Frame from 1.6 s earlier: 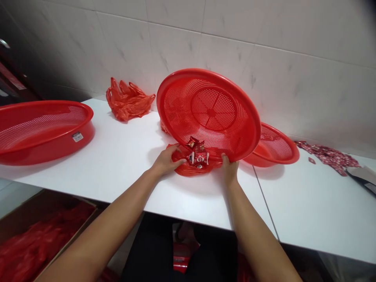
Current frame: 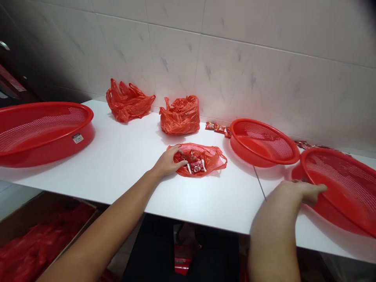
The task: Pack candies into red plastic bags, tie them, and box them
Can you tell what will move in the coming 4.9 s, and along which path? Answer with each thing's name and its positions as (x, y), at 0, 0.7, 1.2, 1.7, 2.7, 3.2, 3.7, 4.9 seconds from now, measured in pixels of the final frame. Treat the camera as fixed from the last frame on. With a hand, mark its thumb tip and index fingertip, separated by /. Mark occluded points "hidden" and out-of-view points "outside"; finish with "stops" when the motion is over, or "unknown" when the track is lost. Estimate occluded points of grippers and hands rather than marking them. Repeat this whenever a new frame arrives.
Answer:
small red plastic bag: (197, 160) (197, 159) (196, 160) (199, 160) (203, 147) (202, 132) (200, 145) (202, 149)
left hand: (186, 162)/(182, 156) (184, 158)/(183, 154) (171, 154)/(174, 151) (174, 150)/(172, 145) (213, 103)/(210, 96) (190, 91)/(189, 87) (214, 119)/(218, 119) (216, 129)/(223, 123)

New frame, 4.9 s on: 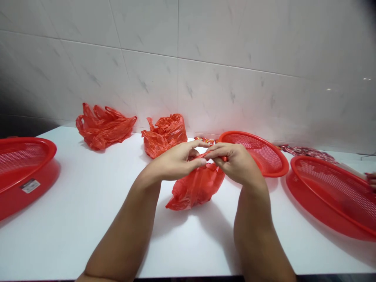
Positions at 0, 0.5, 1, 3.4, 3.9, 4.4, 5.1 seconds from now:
small red plastic bag: hidden hidden hidden hidden (154, 153) (200, 173) (199, 173)
left hand: (208, 161)/(215, 152) (200, 153)/(211, 145) (205, 150)/(207, 142) (50, 237)/(39, 220) (158, 163)/(161, 157) (191, 182)/(196, 187) (174, 165)/(172, 158)
right hand: (213, 157)/(202, 161) (211, 156)/(196, 161) (209, 151)/(199, 156) (237, 207)/(217, 193) (192, 179)/(190, 175) (215, 167)/(202, 162) (203, 176)/(204, 166)

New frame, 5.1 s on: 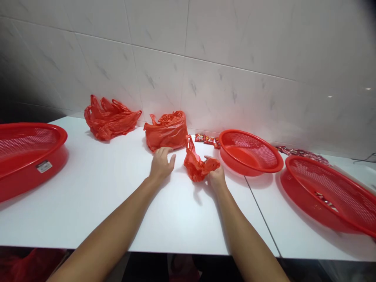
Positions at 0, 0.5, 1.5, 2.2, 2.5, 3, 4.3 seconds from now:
small red plastic bag: (199, 164) (199, 168) (196, 157) (191, 162) (190, 165) (183, 165) (192, 167)
left hand: (176, 157)/(174, 150) (195, 168)/(199, 167) (177, 166)/(184, 167) (187, 173)/(196, 168) (189, 171)/(192, 160) (184, 173)/(184, 163) (185, 179)/(180, 166)
right hand: (202, 167)/(204, 159) (199, 169)/(198, 170) (206, 167)/(207, 168) (206, 164)/(210, 164) (201, 168)/(203, 166) (180, 181)/(176, 184) (203, 177)/(202, 173)

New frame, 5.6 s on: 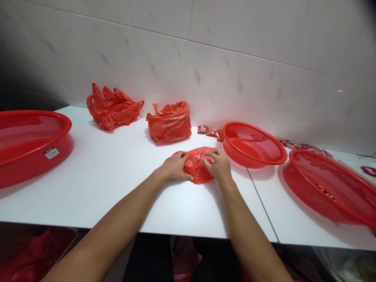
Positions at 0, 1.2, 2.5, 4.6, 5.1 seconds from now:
large red plastic colander: (332, 186) (338, 187) (207, 125) (239, 110) (265, 136)
small red plastic bag: (200, 164) (207, 169) (187, 168) hidden (195, 161)
bunch of red and yellow wrapped candies: (326, 193) (333, 193) (208, 141) (193, 158) (193, 158)
left hand: (193, 179)/(191, 159) (194, 179)/(194, 159) (174, 180)/(179, 159) unknown
right hand: (202, 160)/(204, 155) (358, 204)/(343, 206) (219, 154)/(218, 153) (237, 154)/(239, 152) unknown

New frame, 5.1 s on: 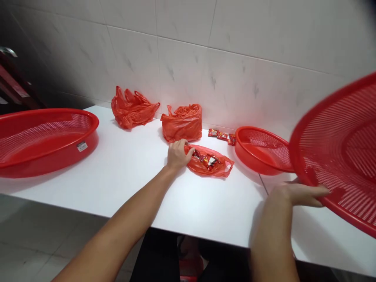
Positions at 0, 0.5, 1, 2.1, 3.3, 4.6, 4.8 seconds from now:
large red plastic colander: (281, 140) (309, 170) (341, 204) (345, 203) stops
small red plastic bag: (207, 162) (206, 160) (205, 161) (211, 157) (220, 156) (220, 145) (212, 152)
left hand: (194, 149)/(188, 146) (179, 142)/(175, 143) (179, 146)/(174, 149) (184, 116)/(183, 112) (223, 133)/(216, 136) (225, 122)/(215, 138) (199, 137)/(193, 142)

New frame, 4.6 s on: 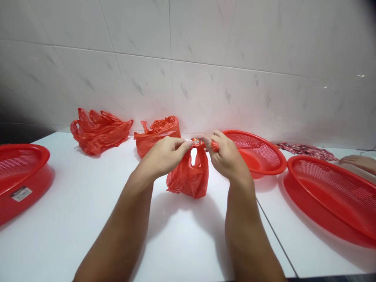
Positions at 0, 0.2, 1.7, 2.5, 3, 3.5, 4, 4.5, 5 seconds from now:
small red plastic bag: (190, 174) (189, 175) (143, 214) (90, 172) stops
red bag stuffed with plastic bags: (157, 135) (157, 135) (157, 135) (157, 135) (182, 148) (193, 164) (191, 165) (196, 175) (194, 164)
left hand: (195, 143)/(187, 161) (174, 159)/(168, 166) (142, 196)/(147, 194) (130, 151)/(122, 142) (170, 147)/(169, 143) (179, 165)/(175, 164) (177, 145)/(175, 143) (188, 166)/(179, 165) (164, 113)/(163, 120)
right hand: (203, 139)/(196, 145) (215, 152)/(220, 165) (184, 188)/(177, 180) (189, 176)/(187, 180) (194, 170)/(192, 169) (194, 174)/(196, 169) (195, 175)/(195, 168) (191, 181)/(198, 160) (195, 177)/(196, 169)

